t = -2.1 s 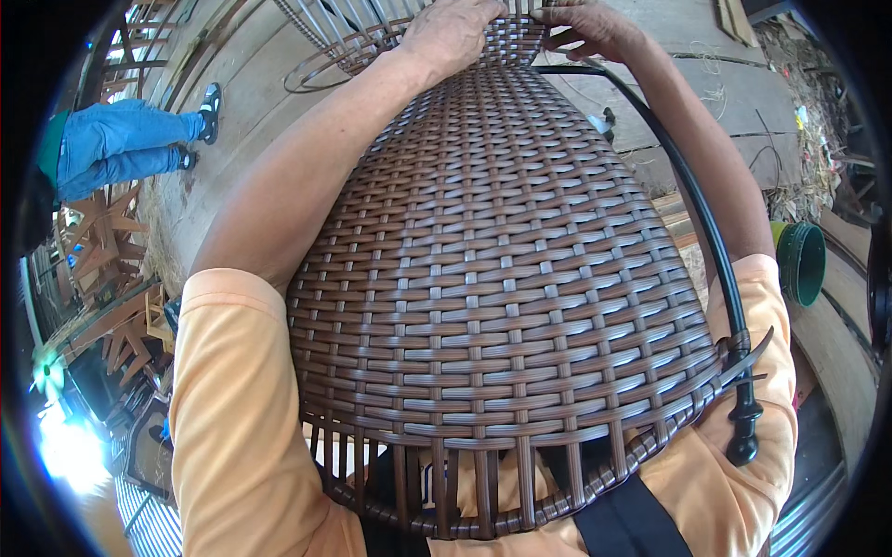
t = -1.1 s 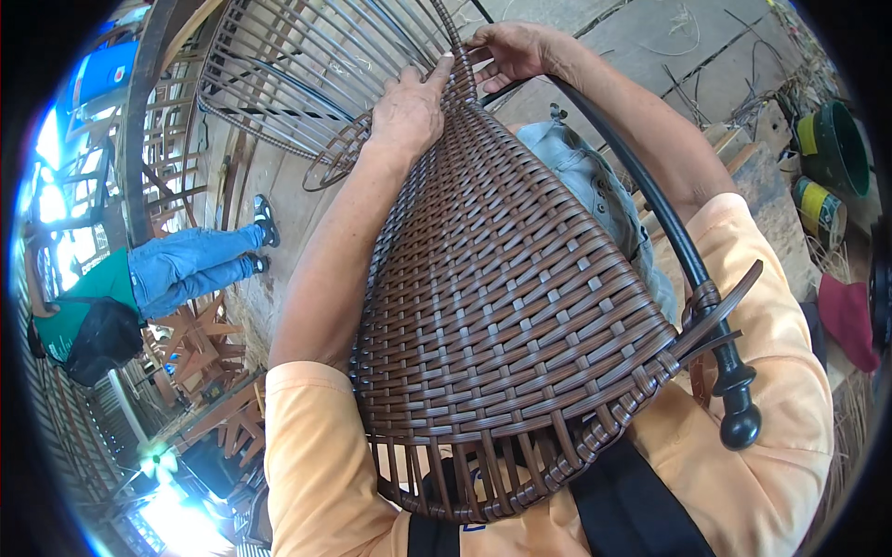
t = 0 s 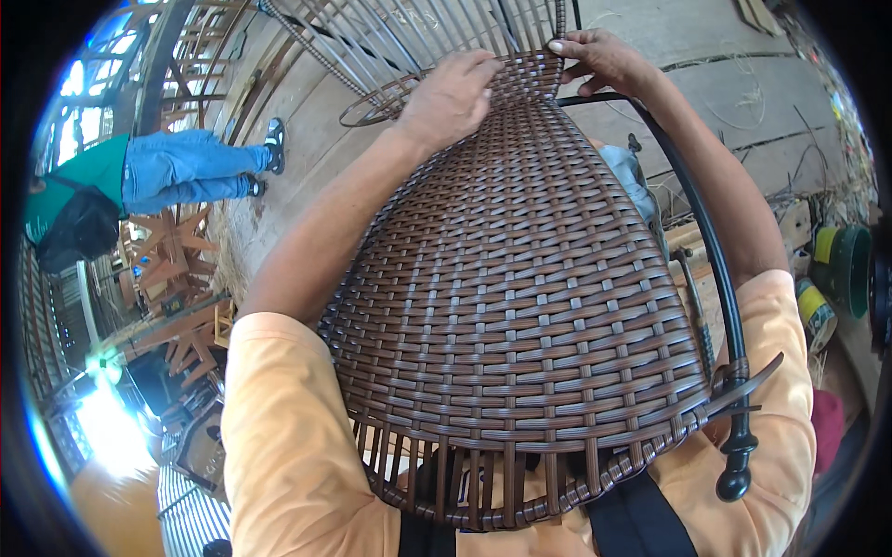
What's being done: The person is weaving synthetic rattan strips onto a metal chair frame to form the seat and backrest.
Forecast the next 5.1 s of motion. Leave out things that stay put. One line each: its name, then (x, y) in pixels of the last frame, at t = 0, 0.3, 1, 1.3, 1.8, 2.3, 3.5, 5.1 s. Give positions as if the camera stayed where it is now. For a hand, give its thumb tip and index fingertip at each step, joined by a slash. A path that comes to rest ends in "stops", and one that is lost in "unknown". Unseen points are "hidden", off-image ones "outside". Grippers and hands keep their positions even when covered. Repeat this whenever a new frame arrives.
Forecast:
metal chair with brown rattan weave: (509, 251) (506, 245) (517, 257) (533, 249) (537, 246) (522, 249) (533, 253) outside
brown synthetic rattan strip: (365, 107) (364, 112) (389, 102) (331, 140) (331, 134) (332, 124) (360, 123) (446, 31)
left hand: (484, 89)/(495, 63) (330, 104)/(328, 94) (368, 98)/(364, 102) (369, 99)/(365, 102) (377, 97)/(378, 96) (426, 84)/(430, 61) (433, 84)/(450, 64) unknown
right hand: (551, 45)/(549, 53) (559, 46)/(561, 58) (557, 42)/(566, 52) (575, 27)/(583, 7) (503, 57)/(472, 42) (501, 61)/(467, 50) (572, 40)/(547, 36) unknown

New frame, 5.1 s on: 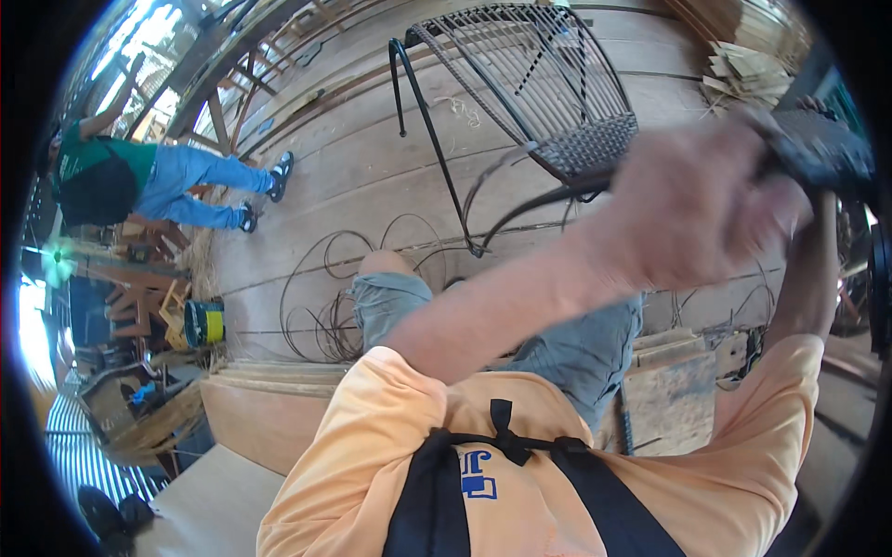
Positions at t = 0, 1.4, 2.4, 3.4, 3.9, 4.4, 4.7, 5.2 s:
metal chair with brown rattan weave: (585, 146) (507, 133) (498, 134) (496, 137) (494, 125) (490, 99) stops
brown synthetic rattan strip: (502, 174) (501, 226) (505, 180) (575, 173) (560, 179) (517, 176) (513, 181) (538, 165)
left hand: (762, 184)/(733, 137) outside (477, 118)/(477, 155) (475, 191)/(484, 171) (473, 168)/(485, 151) (468, 127)/(478, 112) (470, 139)/(483, 113) (487, 155)/(488, 157)
right hand: (744, 89)/(749, 76) (542, 199)/(508, 222) (551, 216)/(518, 233) (502, 209)/(503, 203) (495, 197)/(484, 200) (452, 234)/(448, 236) (452, 275)/(444, 275) (457, 290)/(449, 287)

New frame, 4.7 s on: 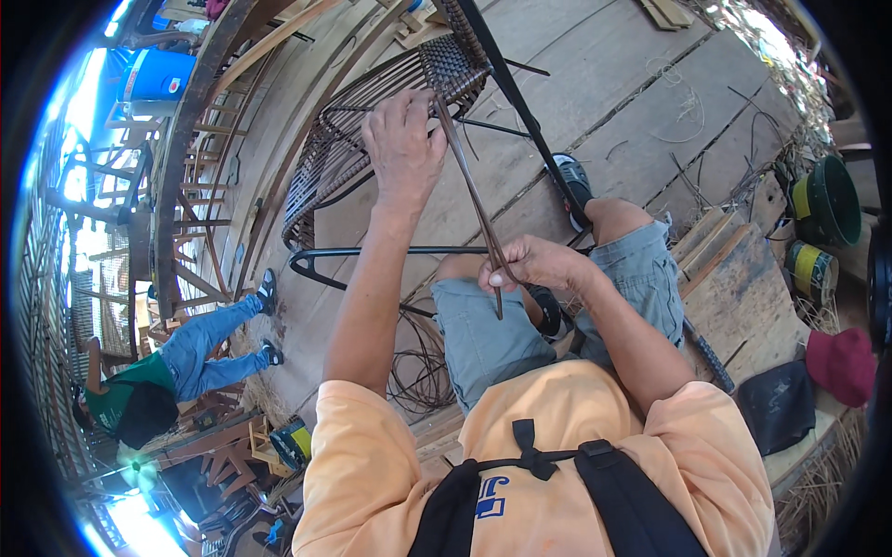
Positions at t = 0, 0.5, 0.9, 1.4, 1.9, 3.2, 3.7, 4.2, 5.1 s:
metal chair with brown rattan weave: (432, 77) (424, 77) (424, 77) (424, 77) (427, 78) (425, 73) (421, 81) (407, 90) (432, 84)
brown synthetic rattan strip: (474, 195) (472, 190) (477, 183) (463, 173) (457, 139) (425, 156) (446, 153) (462, 154) (471, 155)
left hand: (439, 131)/(432, 98) (464, 141)/(470, 138) (484, 173)/(492, 178) (447, 130)/(448, 101) (435, 116)/(433, 100) (409, 89)/(413, 93) (426, 110)/(424, 106) (429, 117)/(428, 110) (454, 134)/(454, 114)
right hand: (489, 283)/(482, 285) (501, 295)/(495, 292) (491, 187)/(481, 182) (468, 139)/(456, 147) (464, 159)/(454, 164) (458, 179)/(456, 171) (471, 165)/(465, 160) (480, 166)/(475, 165) (470, 123)/(466, 107)

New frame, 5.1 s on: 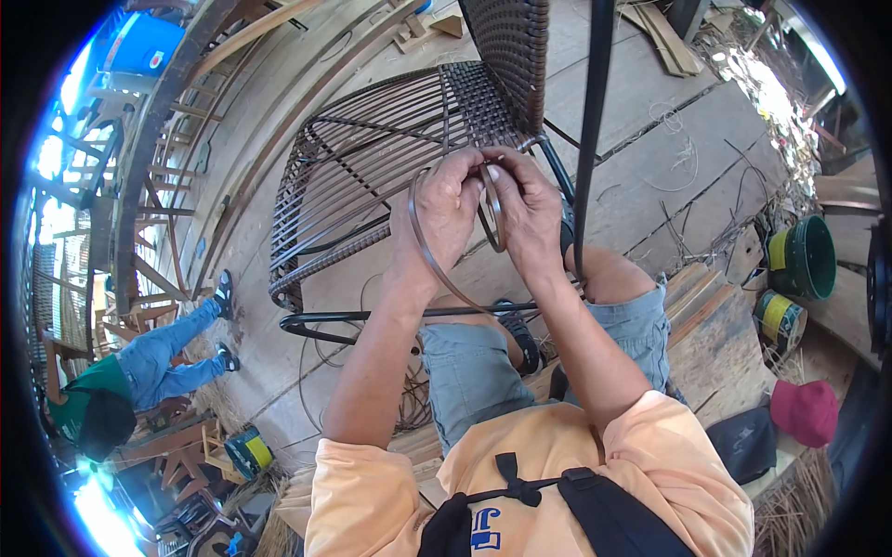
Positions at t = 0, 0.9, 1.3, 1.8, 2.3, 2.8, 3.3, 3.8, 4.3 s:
metal chair with brown rattan weave: (460, 118) (468, 118) (459, 116) (462, 119) (461, 127) (433, 123) (411, 118) (437, 111) (431, 114)
brown synthetic rattan strip: (491, 209) (513, 206) (500, 172) (500, 190) (506, 165) (416, 234) (402, 224) (440, 217) (436, 210)
left hand: (473, 182)/(477, 158) (469, 180)/(466, 160) (467, 180)/(464, 159) (466, 182)/(468, 163) (471, 183)/(478, 164) (470, 159)/(474, 145) (454, 145)/(455, 134) (471, 153)/(460, 146) (459, 157)/(454, 140)
right hand: (495, 172)/(493, 152) (546, 265)/(549, 247) (508, 187)/(493, 198) (519, 203)/(497, 212) (527, 167)/(517, 181) (490, 140)/(492, 143) (471, 118)/(464, 114) (494, 128)/(483, 123) (494, 123)/(483, 122)

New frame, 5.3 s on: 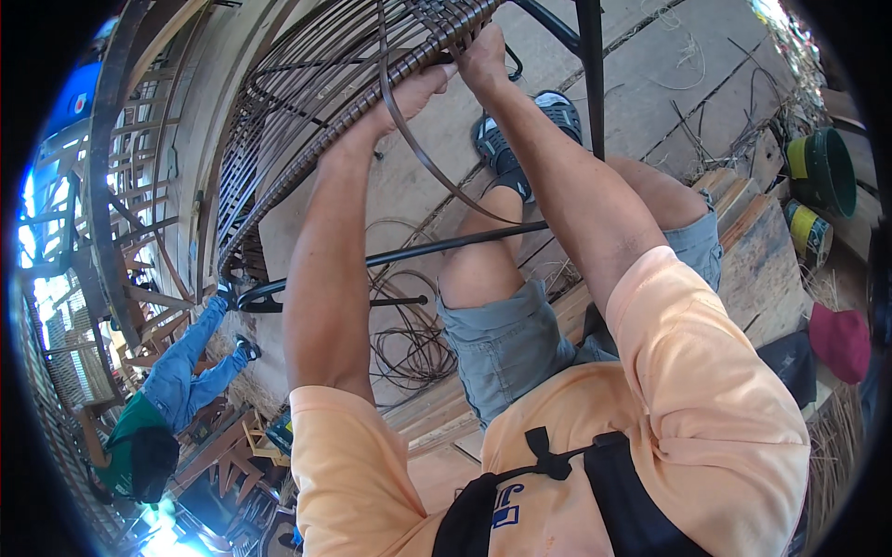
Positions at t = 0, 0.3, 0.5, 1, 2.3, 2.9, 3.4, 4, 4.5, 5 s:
metal chair with brown rattan weave: (376, 49) (389, 45) (386, 51) (380, 69) (379, 57) (419, 37) (368, 21) (359, 29) (380, 18) (376, 19)
brown synthetic rattan strip: (418, 150) (420, 152) (420, 158) (427, 167) (477, 85) (459, 129) (450, 65) (417, 123) (457, 65) (466, 82)
left hand: (450, 72)/(442, 78) (450, 46)/(453, 68) (436, 57)/(450, 69) (430, 41)/(437, 45) (447, 76)/(441, 70) (451, 40)/(453, 51) (442, 46)/(434, 53) (427, 67)/(424, 55) (430, 51)/(434, 39) (427, 47)/(415, 35)
right hand: (472, 16)/(446, 9) (459, 11)/(455, 3) (463, 21)/(437, 19) (458, 21)/(435, 29) (510, 80)/(491, 103) (438, 40)/(429, 34) (480, 56)/(473, 53) (428, 80)/(431, 81) (466, 88)/(473, 87) (482, 109)/(479, 120)

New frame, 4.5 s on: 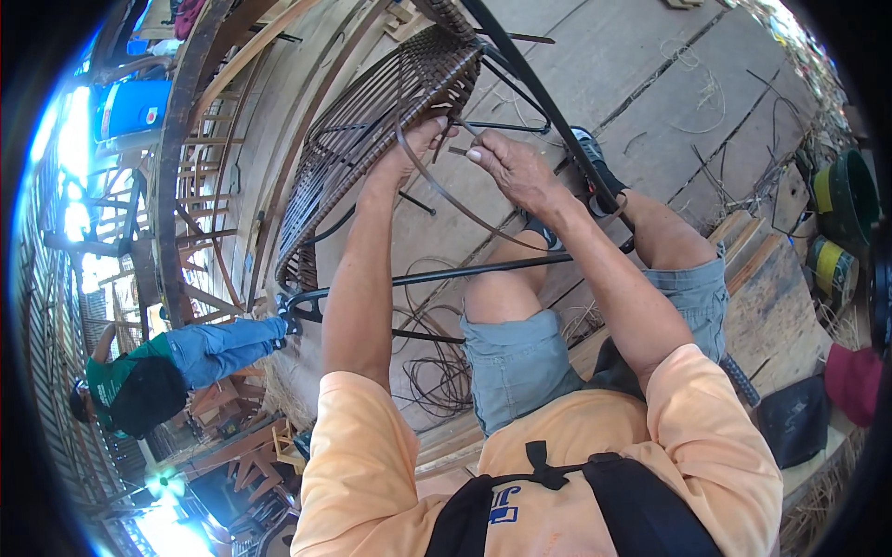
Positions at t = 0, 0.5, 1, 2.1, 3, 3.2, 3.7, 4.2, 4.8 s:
metal chair with brown rattan weave: (404, 91) (403, 90) (413, 93) (398, 100) (401, 100) (404, 96) (403, 98) (407, 94) (382, 143)
brown synthetic rattan strip: (467, 132) (478, 145) (475, 133) (465, 130) (452, 125) (460, 126) (452, 124) (485, 129) (482, 104)
left hand: (446, 120)/(451, 107) (444, 116)/(437, 103) (455, 105)/(456, 98) (447, 127)/(448, 117) (436, 119)/(439, 109) (422, 111)/(430, 111) (451, 125)/(450, 116) (453, 122)/(455, 108) (468, 117)/(469, 112)
right hand: (469, 156)/(478, 152) (488, 170)/(490, 178) (478, 146)/(473, 133) (479, 138)/(487, 135) (468, 116)/(465, 107) (487, 115)/(480, 111) (473, 144)/(467, 125) (511, 146)/(513, 143) (502, 103)/(499, 96)

